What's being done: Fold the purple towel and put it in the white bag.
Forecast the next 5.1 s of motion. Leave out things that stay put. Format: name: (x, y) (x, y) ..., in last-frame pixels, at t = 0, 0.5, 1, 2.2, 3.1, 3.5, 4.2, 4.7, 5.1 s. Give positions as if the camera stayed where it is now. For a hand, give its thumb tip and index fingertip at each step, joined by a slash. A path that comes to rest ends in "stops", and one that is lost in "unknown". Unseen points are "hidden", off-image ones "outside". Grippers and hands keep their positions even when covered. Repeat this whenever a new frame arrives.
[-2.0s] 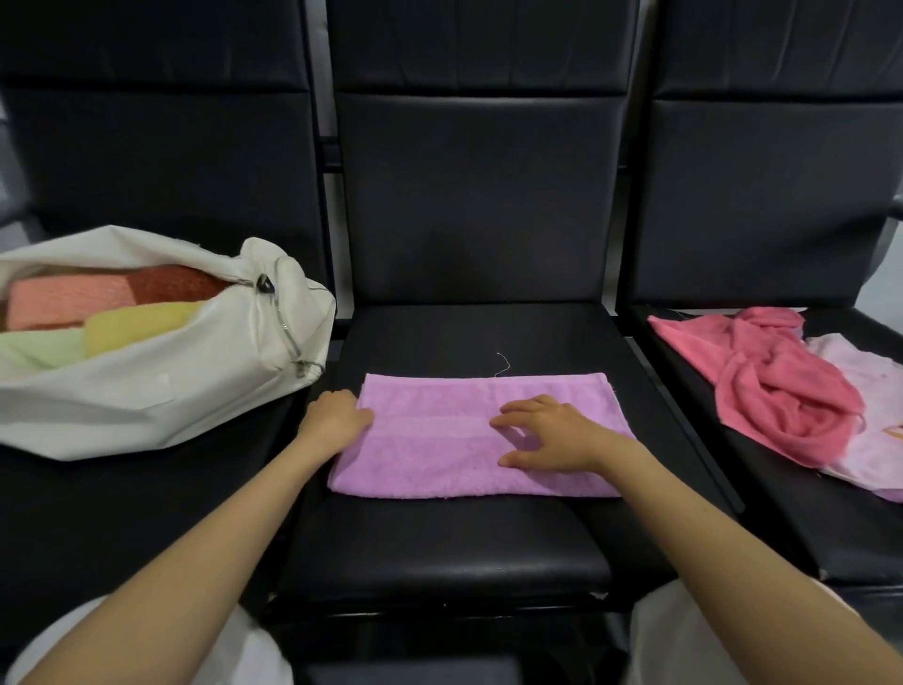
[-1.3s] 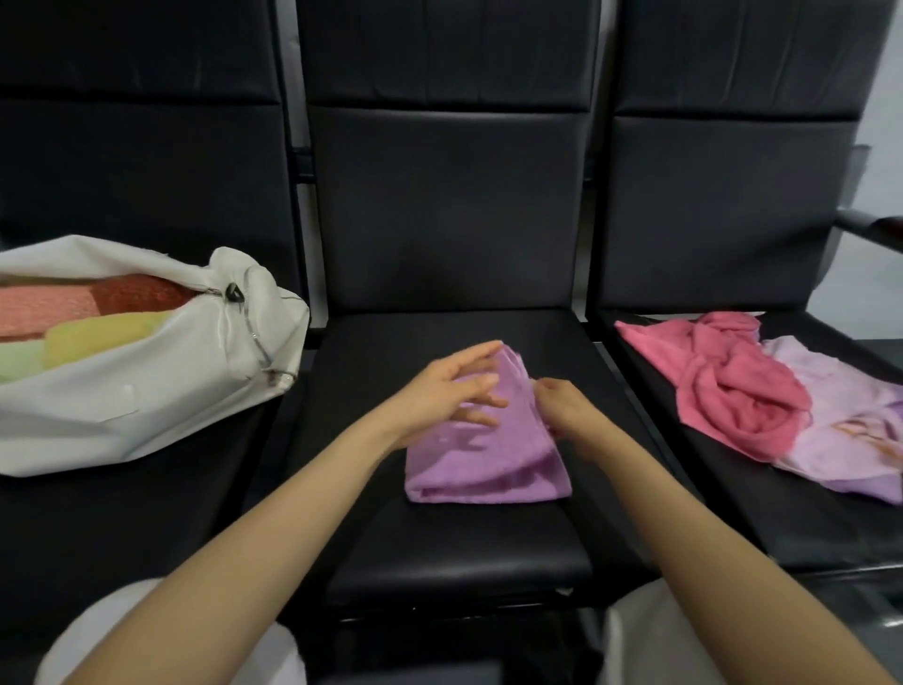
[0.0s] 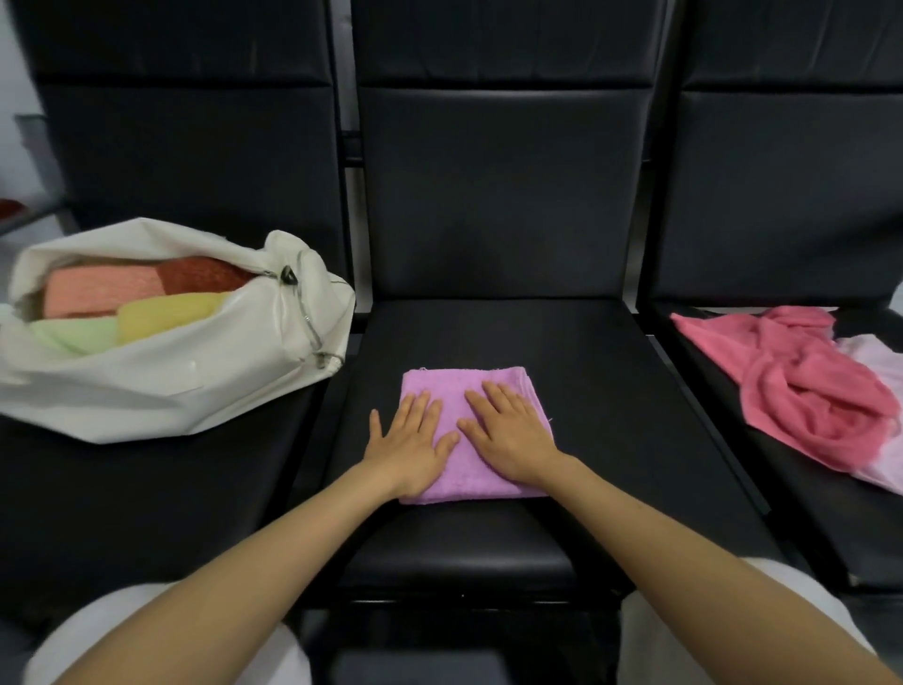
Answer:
purple towel: (466, 432) (459, 435) (453, 412) (436, 413) (123, 240) (90, 284) (103, 260) (98, 264) (89, 265)
left hand: (455, 427)/(438, 393) (409, 433)/(388, 432) (398, 392)/(388, 357) (385, 385)/(369, 378) (76, 254)/(87, 230) (48, 282)/(68, 272) (106, 280)/(81, 257) (119, 286)/(117, 259) (120, 291)/(121, 260)
right hand: (465, 417)/(472, 386) (489, 425)/(535, 409) (495, 377)/(510, 344) (475, 381)/(497, 372) (180, 230)/(172, 223) (116, 259)/(127, 263) (145, 265)/(143, 236) (143, 280)/(154, 266) (137, 263)/(143, 248)

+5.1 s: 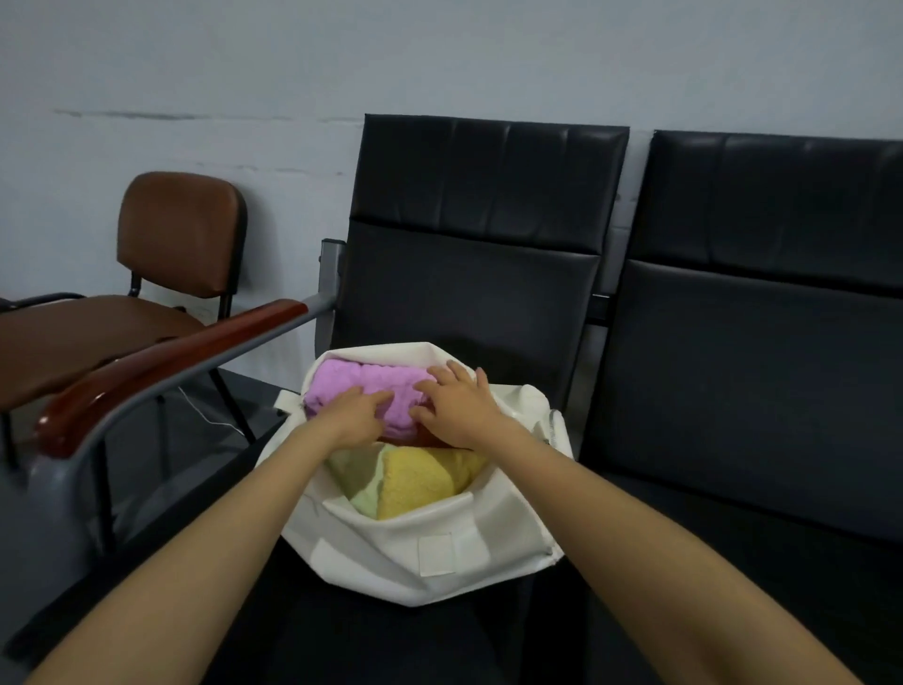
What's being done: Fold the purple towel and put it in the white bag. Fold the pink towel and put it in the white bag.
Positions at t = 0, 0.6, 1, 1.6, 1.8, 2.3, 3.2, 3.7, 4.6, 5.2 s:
left hand: (386, 419)/(389, 385) (811, 522)/(795, 438) outside outside outside outside (644, 611)/(625, 571) (777, 682)/(768, 684) outside (685, 669)/(744, 684)
right hand: (416, 402)/(416, 382) outside outside outside outside outside outside/(863, 680) outside outside outside

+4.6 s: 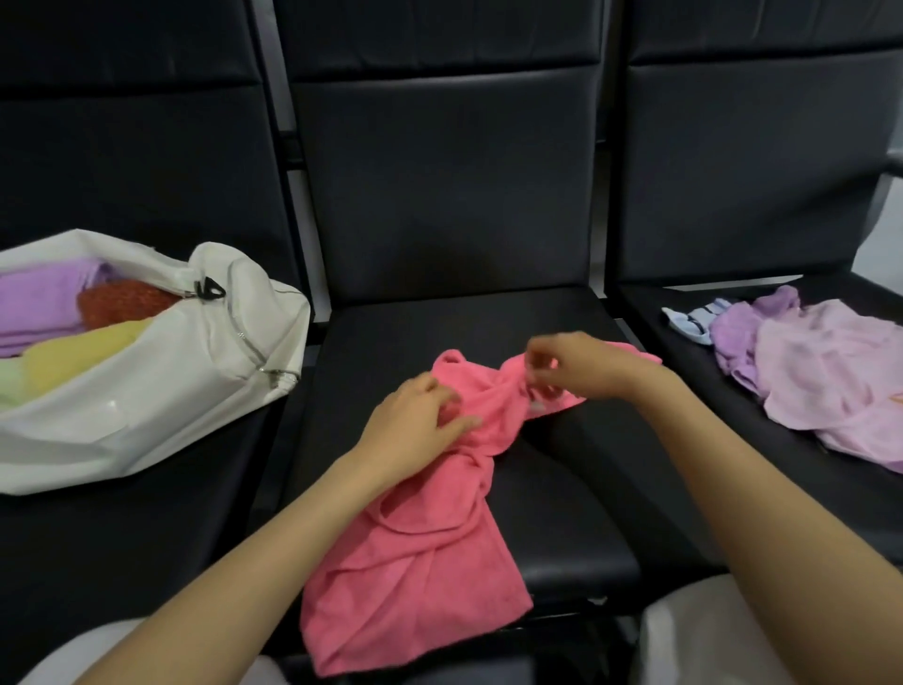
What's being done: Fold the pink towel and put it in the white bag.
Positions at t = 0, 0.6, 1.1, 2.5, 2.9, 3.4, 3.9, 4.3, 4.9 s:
coral pink towel: (444, 487) (445, 470) (447, 466) (438, 445) (445, 443) (450, 440) (446, 449) (440, 448) (455, 455)
left hand: (481, 413)/(461, 399) (359, 417)/(400, 408) (426, 419)/(426, 418) (348, 388)/(346, 394) (364, 407)/(351, 410) (341, 367)/(336, 357) (391, 407)/(346, 415) (408, 418)/(378, 423) (329, 388)/(314, 372)
right hand: (526, 374)/(530, 377) (585, 390)/(567, 367) (622, 388)/(618, 375) (545, 316)/(550, 323) (545, 308)/(540, 307) (556, 298)/(550, 302) (540, 372)/(554, 374) (540, 341)/(551, 344) (591, 326)/(593, 315)

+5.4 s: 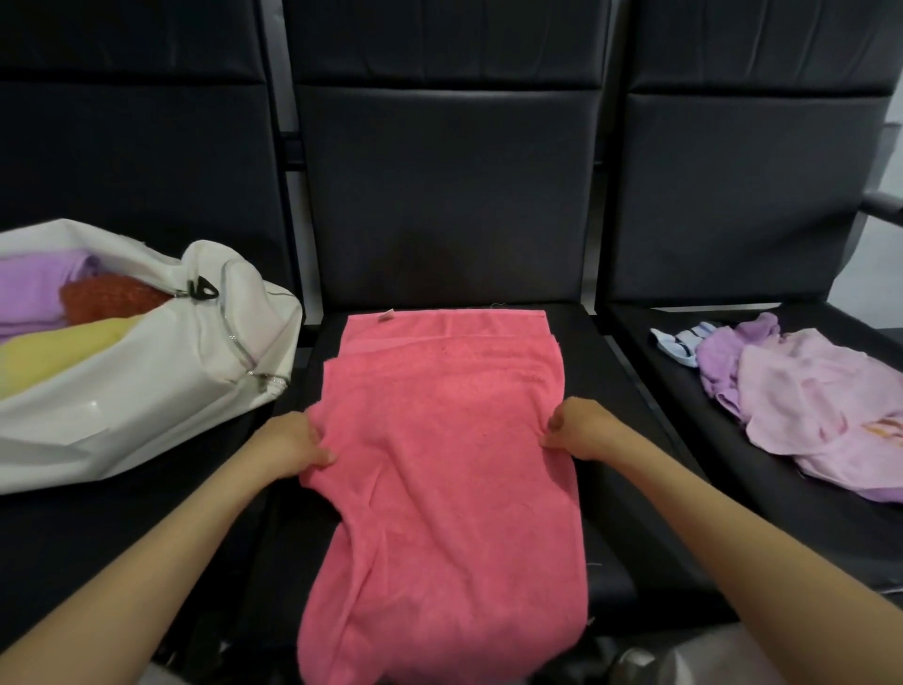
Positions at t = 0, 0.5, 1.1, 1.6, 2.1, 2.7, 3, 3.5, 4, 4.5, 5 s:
coral pink towel: (449, 473) (472, 455) (466, 435) (458, 431) (463, 428) (460, 410) (463, 414) (460, 411) (447, 361) (469, 342) (453, 499)
left hand: (335, 459)/(314, 458) (344, 412)/(324, 357) (351, 431)/(371, 419) (422, 461)/(438, 428) (432, 448)/(429, 440) (342, 428)/(334, 423) (338, 429)/(331, 439) (329, 412)/(322, 403) (273, 286)/(288, 265) (50, 151)/(70, 72) (301, 398)/(308, 376)
right hand: (541, 439)/(557, 442) (560, 390)/(571, 352) (525, 424)/(540, 399) (506, 514)/(497, 450) (585, 555)/(574, 526) (628, 489)/(617, 470) (606, 471)/(602, 473) (612, 416)/(610, 400) (660, 287)/(641, 259) (869, 93)/(860, 28) (628, 389)/(612, 357)

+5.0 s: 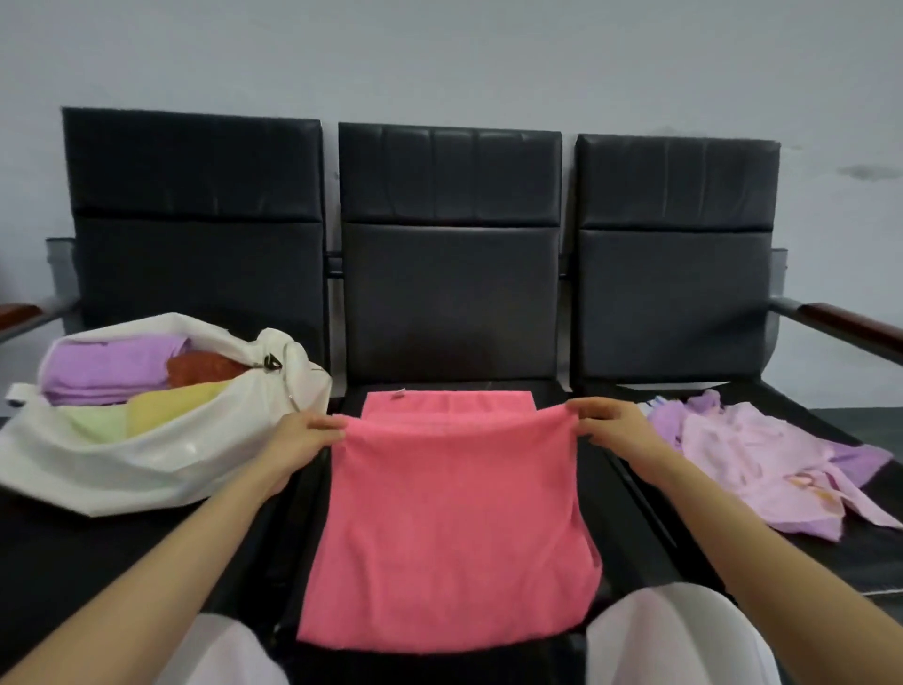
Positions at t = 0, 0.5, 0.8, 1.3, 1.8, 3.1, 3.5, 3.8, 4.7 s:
coral pink towel: (451, 516) (450, 475) (451, 484) (452, 470) (461, 341) (454, 294) (453, 443) (461, 503) (460, 489)
left hand: (345, 438)/(349, 424) (372, 376)/(371, 376) (375, 399)/(369, 384) (373, 394)/(368, 383) (353, 251)/(351, 253) (317, 245)/(335, 241) (332, 398)/(350, 392) (357, 477)/(367, 471) (390, 454)/(387, 434)
right hand: (575, 433)/(564, 411) (527, 378)/(523, 375) (520, 395)/(523, 388) (527, 388)/(527, 384) (583, 251)/(584, 252) (597, 252)/(575, 237) (587, 377)/(569, 379) (580, 484)/(556, 470) (525, 441)/(526, 432)

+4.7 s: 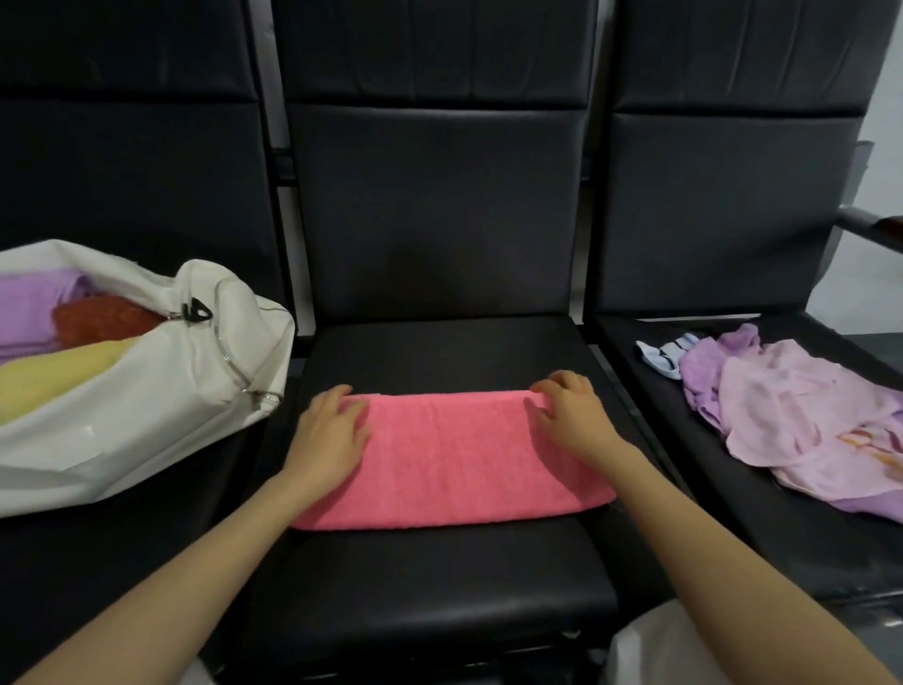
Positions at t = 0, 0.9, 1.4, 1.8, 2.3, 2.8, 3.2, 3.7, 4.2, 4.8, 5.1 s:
coral pink towel: (454, 460) (436, 448) (437, 445) (497, 444) (516, 444) (486, 439) (486, 439) (432, 457) (421, 415) (418, 397) (413, 390)
left hand: (365, 422)/(362, 393) (329, 435)/(309, 447) (349, 403)/(357, 365) (511, 386)/(517, 350) (544, 399)/(540, 371) (468, 431)/(462, 400) (413, 453)/(395, 413) (382, 456)/(357, 465) (369, 408)/(367, 368) (345, 397)/(344, 341) (344, 411)/(344, 377)
right hand: (535, 401)/(535, 387) (473, 456)/(472, 413) (473, 468)/(472, 416) (517, 421)/(513, 385) (585, 407)/(576, 395) (497, 431)/(498, 397) (445, 449)/(459, 389) (467, 446)/(488, 440) (458, 415)/(454, 363) (460, 406)/(465, 358) (474, 396)/(467, 361)

